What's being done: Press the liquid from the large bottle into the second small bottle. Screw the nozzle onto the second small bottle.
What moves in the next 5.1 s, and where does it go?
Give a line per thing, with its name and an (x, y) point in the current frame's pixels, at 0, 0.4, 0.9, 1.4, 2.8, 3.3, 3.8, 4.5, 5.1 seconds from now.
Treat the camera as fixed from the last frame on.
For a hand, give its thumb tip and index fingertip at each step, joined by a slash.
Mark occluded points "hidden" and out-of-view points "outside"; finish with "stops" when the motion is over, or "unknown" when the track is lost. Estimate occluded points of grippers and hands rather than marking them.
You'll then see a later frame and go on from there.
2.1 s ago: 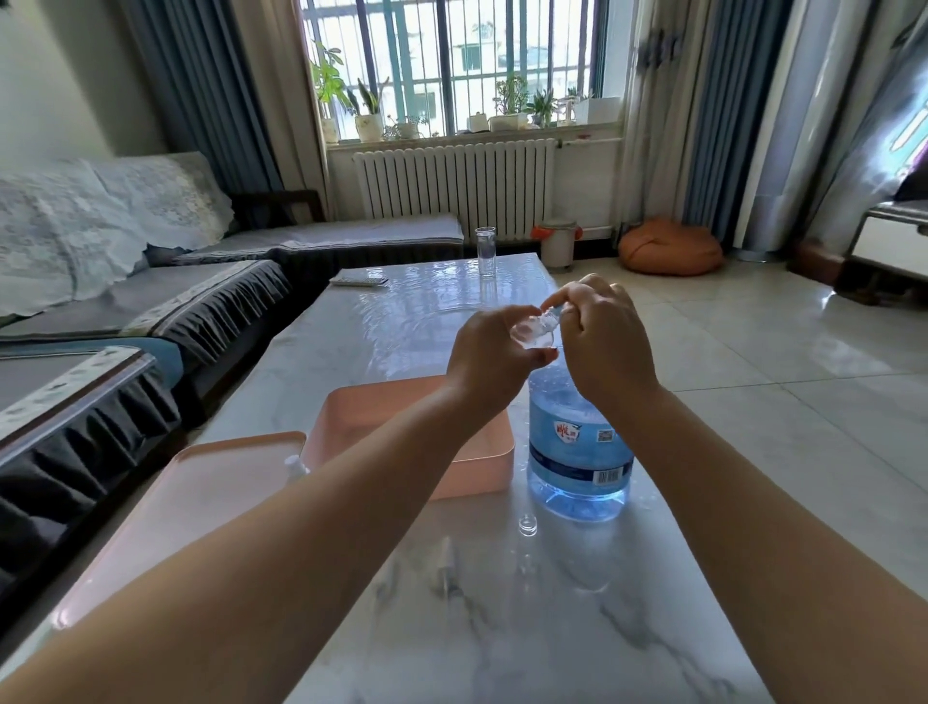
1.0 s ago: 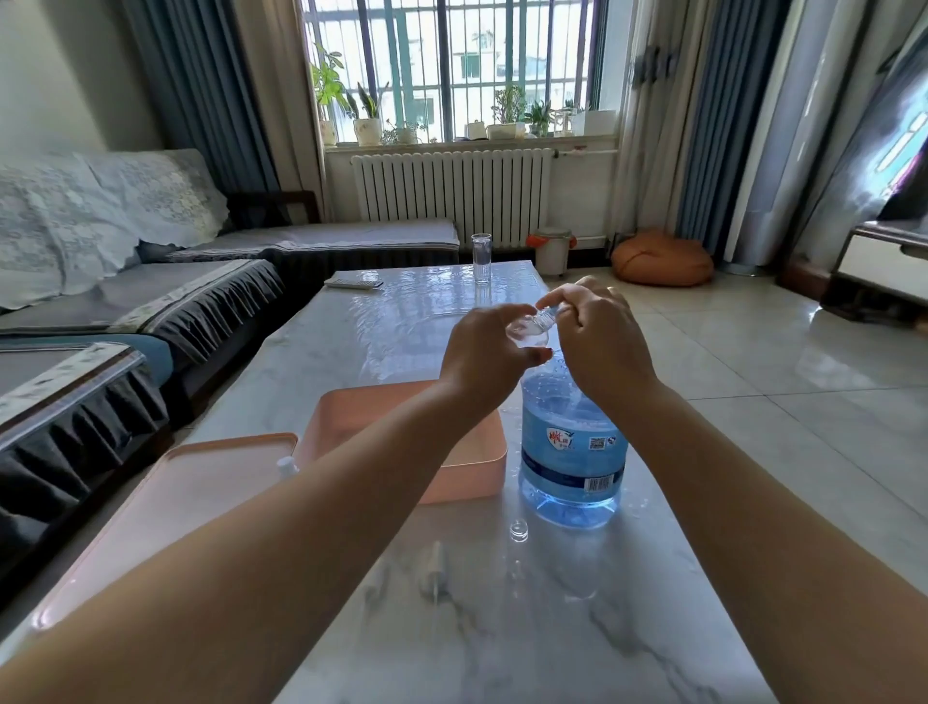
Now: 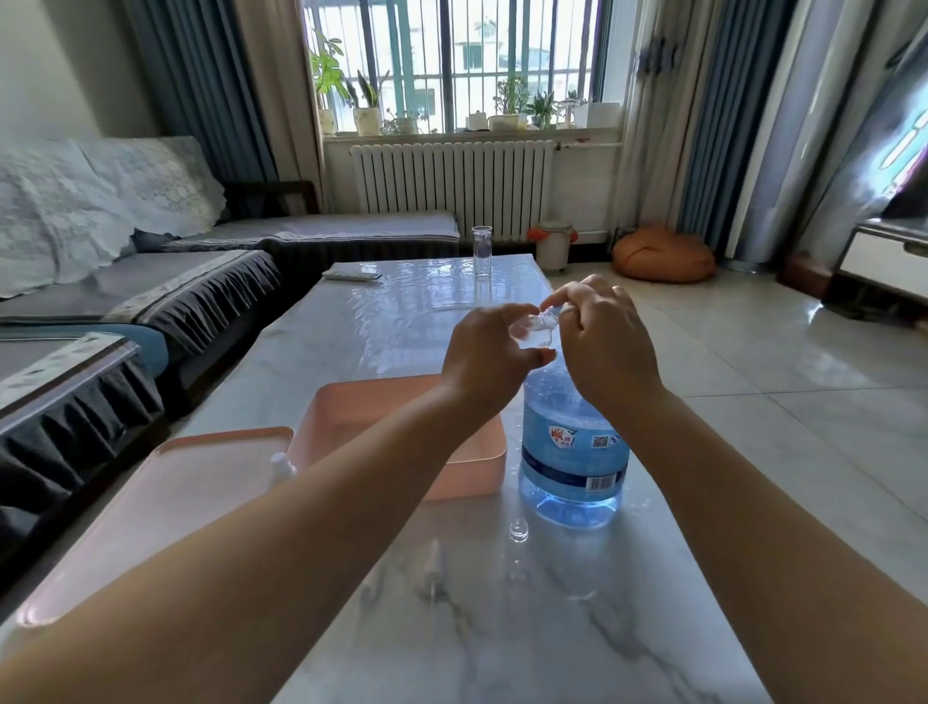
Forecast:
small clear spray bottle: (531, 329) (529, 328) (532, 323) (531, 331) (510, 366) (389, 493) (333, 538) (363, 526) (368, 515)
white spray nozzle with tube: (370, 585) (370, 585) (370, 585) (370, 585) (370, 585) (370, 585) (370, 569) (404, 391) (361, 429)
left hand: (557, 348)/(536, 308) (556, 347)/(536, 311) (557, 344)/(534, 298) (555, 351)/(535, 309) (545, 353)/(516, 319) (427, 478)/(405, 442) (365, 534)/(345, 496) (387, 525)/(369, 491) (394, 516)/(374, 479)
right hand: (575, 299)/(553, 304) (576, 302)/(554, 303) (577, 292)/(550, 290) (575, 302)/(550, 304) (573, 284)/(547, 268) (440, 418)/(401, 401) (380, 556)/(361, 580) (395, 393)/(420, 366) (350, 444)/(358, 407)

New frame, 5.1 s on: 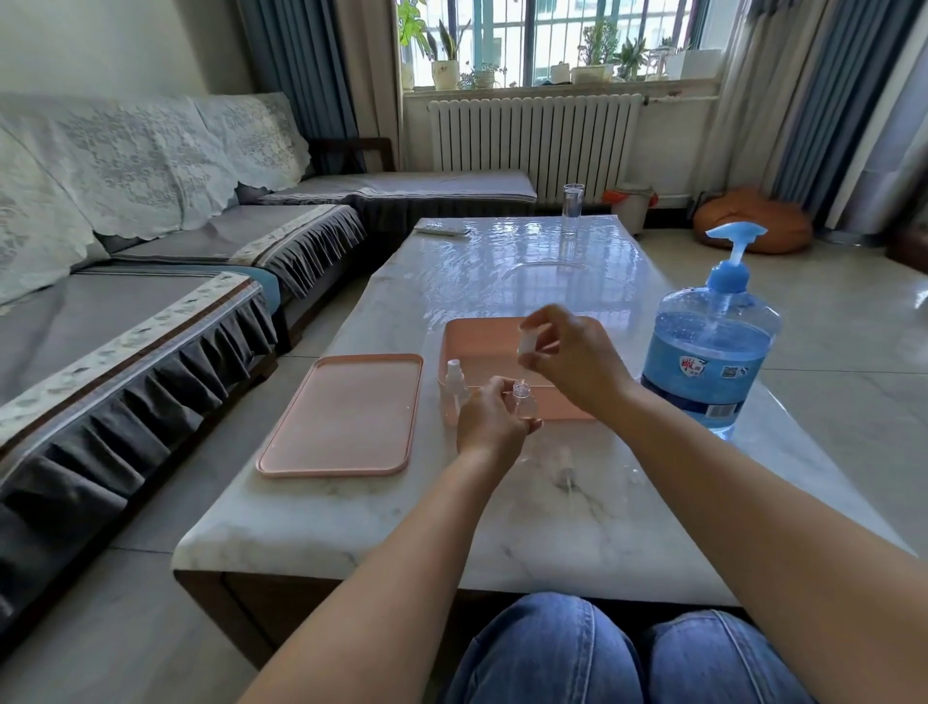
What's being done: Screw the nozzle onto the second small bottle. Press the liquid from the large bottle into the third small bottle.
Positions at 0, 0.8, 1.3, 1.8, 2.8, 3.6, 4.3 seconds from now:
small clear spray bottle: (518, 418) (516, 416) (517, 416) (515, 416) (516, 397) (516, 397) hidden
tiny clear bottle: (646, 434) (646, 434) (646, 434) (646, 434) (646, 434) (655, 321) (685, 252)
white spray nozzle with tube: (526, 344) (522, 373) (521, 377) (521, 375) (519, 374) (519, 374) hidden
left hand: (541, 420)/(522, 391) (542, 419)/(522, 392) (542, 421)/(524, 387) (543, 421)/(522, 395) (568, 431)/(538, 405) (687, 319)/(658, 316) (713, 249)/(689, 238)
right hand: (518, 355)/(524, 326) (517, 387)/(515, 362) (498, 378)/(536, 368) (523, 388)/(515, 373) (597, 365)/(581, 360) (741, 207)/(717, 188) (757, 264)/(733, 215)

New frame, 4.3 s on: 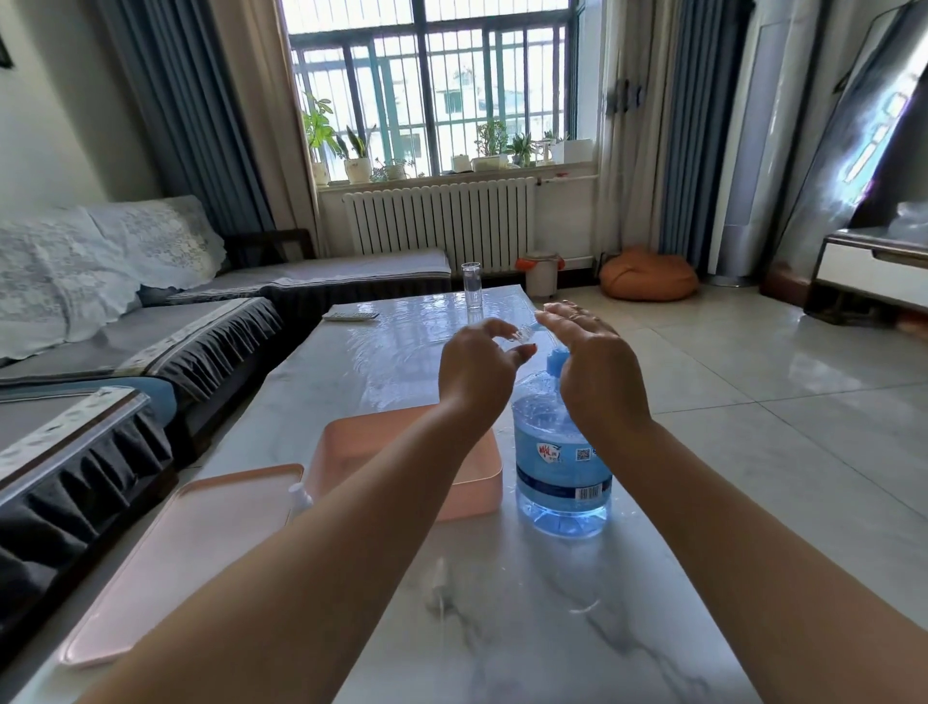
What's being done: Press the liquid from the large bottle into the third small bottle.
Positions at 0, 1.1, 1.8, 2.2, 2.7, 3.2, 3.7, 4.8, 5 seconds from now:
left hand: (535, 339)/(517, 329) (535, 364)/(522, 351) (535, 360)/(521, 345) (536, 349)/(522, 332) (535, 358)/(520, 340) (535, 365)/(520, 346) (534, 366)/(519, 346) (538, 359)/(519, 337) (538, 358)/(519, 338)
right hand: (579, 349)/(548, 306) (573, 369)/(546, 334) (567, 369)/(546, 333) (567, 364)/(546, 318) (569, 363)/(543, 329) (569, 371)/(542, 337) (565, 368)/(544, 334) (560, 359)/(544, 324) (559, 355)/(544, 330)

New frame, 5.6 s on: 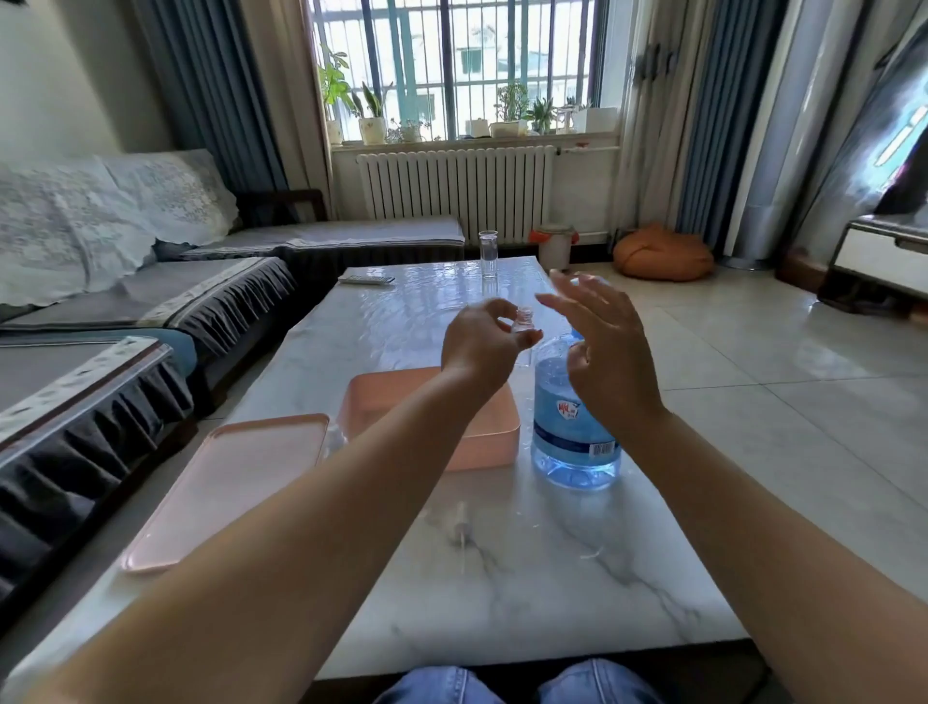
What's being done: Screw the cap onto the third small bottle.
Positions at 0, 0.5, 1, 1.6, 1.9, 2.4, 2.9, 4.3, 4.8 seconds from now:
small clear spray bottle: (335, 441) (335, 441) (335, 441) (335, 441) (335, 441) (335, 441) (335, 441) (335, 441) (343, 472)
tiny clear bottle: (522, 331) (436, 488) (447, 513) (459, 524) (458, 522) (460, 516) (460, 517) (462, 501) (454, 496)
small white spray cap: (461, 525) (467, 508) (476, 452) (456, 464) (457, 487) (456, 486) (452, 491) (460, 481) (458, 468)
left hand: (544, 330)/(525, 319) (448, 486)/(443, 475) (454, 515)/(451, 501) (473, 512)/(464, 506) (472, 511)/(464, 510) (477, 519)/(463, 516) (473, 520)/(462, 521) (460, 520)/(445, 516) (358, 508)/(328, 468)
right hand: (591, 343)/(550, 292) (457, 498)/(478, 494) (473, 440)/(487, 456) (451, 470)/(462, 470) (456, 494)/(463, 488) (455, 489)/(458, 477) (435, 490)/(479, 476) (455, 487)/(476, 478) (424, 503)/(433, 479)

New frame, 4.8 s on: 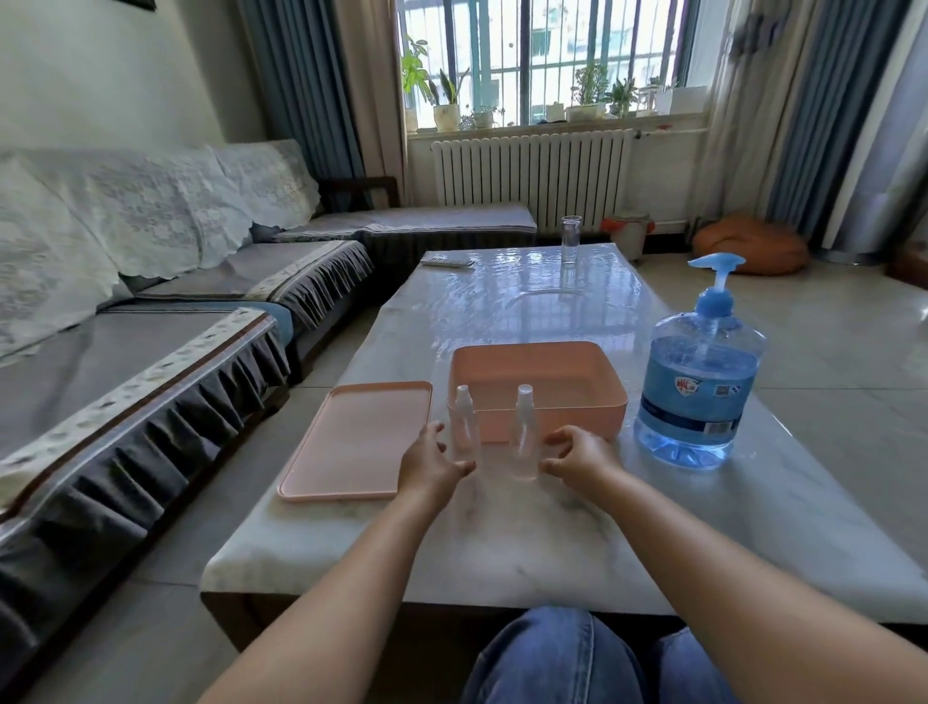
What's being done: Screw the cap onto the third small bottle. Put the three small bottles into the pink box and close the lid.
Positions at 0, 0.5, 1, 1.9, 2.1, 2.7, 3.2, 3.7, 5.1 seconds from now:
small clear spray bottle: (464, 430) (476, 433) (495, 431) (508, 390) (498, 394) (498, 394) (498, 394) (498, 394) hidden
small clear spray bottle: (525, 434) (525, 434) (527, 432) (526, 388) (522, 393) (522, 393) (522, 393) (522, 393) hidden
tiny clear bottle: (563, 462) (564, 448) (548, 452) (543, 392) (542, 401) hidden hidden (540, 396) hidden
small white spray cap: (569, 435) (563, 427) (550, 440) (543, 378) (542, 389) hidden hidden hidden hidden
pink box lid: (360, 438) (360, 438) (360, 438) (360, 438) (360, 438) (357, 439) (408, 269) (504, 326) (535, 370)
left hand: (476, 463)/(445, 427) (489, 461)/(479, 440) (510, 466)/(502, 434) (518, 402)/(497, 404) (477, 375)/(473, 362) (409, 441)/(414, 436) (413, 280)/(405, 287) (454, 321)/(437, 345) (548, 423)/(531, 369)
right hand: (536, 465)/(542, 444) (569, 457)/(586, 437) (521, 464)/(528, 449) (526, 399)/(544, 398) (535, 393)/(549, 372) (530, 389)/(519, 378) (486, 331)/(480, 356) (585, 358)/(571, 340) (639, 395)/(633, 409)

